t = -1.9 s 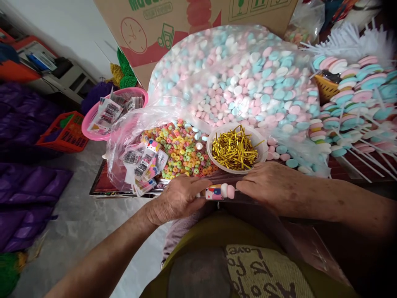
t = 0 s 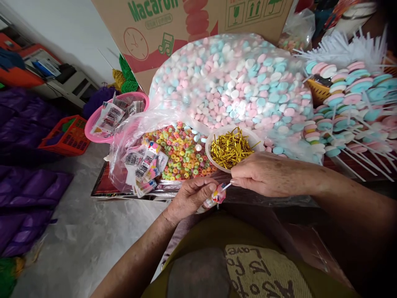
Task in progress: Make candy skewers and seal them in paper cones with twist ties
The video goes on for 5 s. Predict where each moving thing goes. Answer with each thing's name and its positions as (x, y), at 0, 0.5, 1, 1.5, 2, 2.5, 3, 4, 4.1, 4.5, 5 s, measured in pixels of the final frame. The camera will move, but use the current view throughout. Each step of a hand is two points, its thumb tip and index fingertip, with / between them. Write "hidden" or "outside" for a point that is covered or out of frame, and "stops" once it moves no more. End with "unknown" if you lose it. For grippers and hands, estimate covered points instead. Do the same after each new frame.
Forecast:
pastel candy skewer on white stick: (216, 195) (214, 182) (210, 186) (215, 187) (209, 183) (209, 173) (204, 177) (194, 183) (197, 184) (201, 179) (199, 173)
clear printed candy wrapper: (213, 199) (210, 186) (204, 189) (212, 195) (206, 191) (207, 180) (201, 185) (191, 195) (194, 196) (199, 190) (197, 183)
left hand: (219, 188)/(223, 194) (208, 190)/(206, 199) (194, 180)/(196, 178) (214, 184)/(217, 193) (206, 181)/(204, 194) (211, 186)/(211, 196) (213, 204)/(211, 210) (199, 176)/(198, 180) (201, 176)/(199, 180) (205, 173)/(202, 172) (204, 163)/(202, 166)
right hand: (234, 180)/(251, 186) (229, 178)/(238, 185) (221, 180)/(234, 190) (222, 163)/(227, 170) (224, 169)/(227, 167) (216, 172)/(217, 180) (220, 201)/(223, 205) (227, 158)/(229, 164) (230, 151)/(232, 157) (225, 155)/(227, 158) (227, 165)/(222, 170)

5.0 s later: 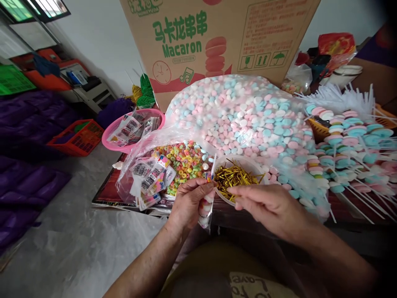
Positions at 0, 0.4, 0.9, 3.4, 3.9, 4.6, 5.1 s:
pastel candy skewer on white stick: (209, 195) (215, 207) (218, 199) (220, 228) hidden hidden hidden
clear printed candy wrapper: (207, 205) (211, 220) (213, 215) (215, 226) hidden hidden hidden
gold twist tie: hidden (217, 192) (208, 194) (222, 233) hidden hidden hidden
left hand: (215, 186)/(212, 188) (220, 200)/(215, 194) (222, 192)/(219, 198) (218, 227)/(217, 234) (245, 205)/(248, 200) (144, 189)/(144, 191) (154, 159)/(155, 161)
right hand: (237, 191)/(231, 195) (224, 199)/(231, 214) (222, 197)/(225, 207) (239, 212)/(240, 221) unknown

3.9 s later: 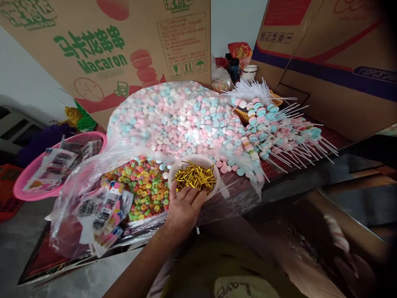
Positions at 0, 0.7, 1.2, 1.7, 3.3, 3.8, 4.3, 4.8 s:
clear printed candy wrapper: hidden hidden (108, 192) hidden (195, 200) (191, 212) (188, 209) (190, 219)
white, pink and green candy skewer: hidden hidden hidden hidden (216, 190) (213, 203) (200, 202) (199, 213)
left hand: (201, 199)/(204, 193) (90, 231)/(94, 232) (102, 189)/(105, 190) (161, 209)/(165, 217) (183, 211)/(187, 200) (194, 217)/(191, 205) (202, 219)/(193, 209) (209, 240)/(197, 221)

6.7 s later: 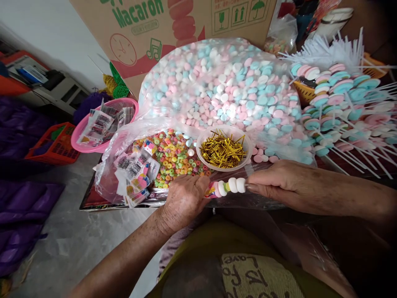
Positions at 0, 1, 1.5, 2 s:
clear printed candy wrapper: (210, 191) (204, 198) (199, 196) (204, 195)
white, pink and green candy skewer: (231, 186) (222, 201) (229, 197) (225, 197)
left hand: (212, 191)/(203, 189) (209, 202)/(202, 200) (211, 205)/(207, 194) (201, 187)/(201, 192)
right hand: (248, 188)/(268, 201) (250, 198)/(239, 199) (260, 195)/(244, 197) (243, 206)/(255, 218)

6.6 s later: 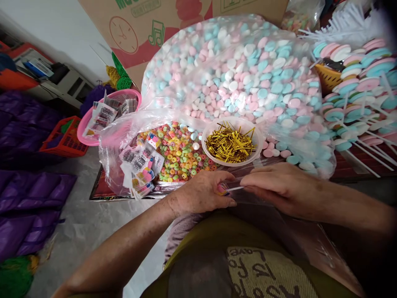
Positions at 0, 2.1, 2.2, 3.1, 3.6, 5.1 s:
clear printed candy wrapper: (221, 189) (162, 198) (168, 193) (195, 192) (202, 186) (198, 192)
white, pink and green candy skewer: (225, 190) (163, 195) (169, 190) (197, 181) (206, 174) (202, 180)
left hand: (240, 205)/(243, 186) (162, 203)/(168, 212) (170, 197)/(176, 205) (201, 171)/(204, 178) (209, 166)/(211, 165) (200, 172)/(207, 190)
right hand: (243, 188)/(246, 198) (177, 159)/(184, 163) unknown

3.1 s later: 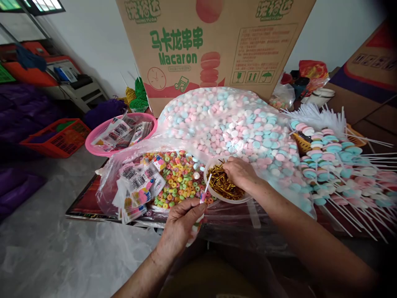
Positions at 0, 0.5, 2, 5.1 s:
clear printed candy wrapper: (196, 223) (207, 219) (200, 224) hidden
white, pink and green candy skewer: (199, 212) (212, 207) (206, 212) hidden
left hand: (205, 203)/(205, 210) (216, 200)/(217, 200) (206, 204)/(209, 224) (140, 239)/(141, 238)
right hand: (227, 170)/(228, 175) (230, 174)/(227, 177) (212, 208)/(219, 174) (209, 247)/(218, 249)

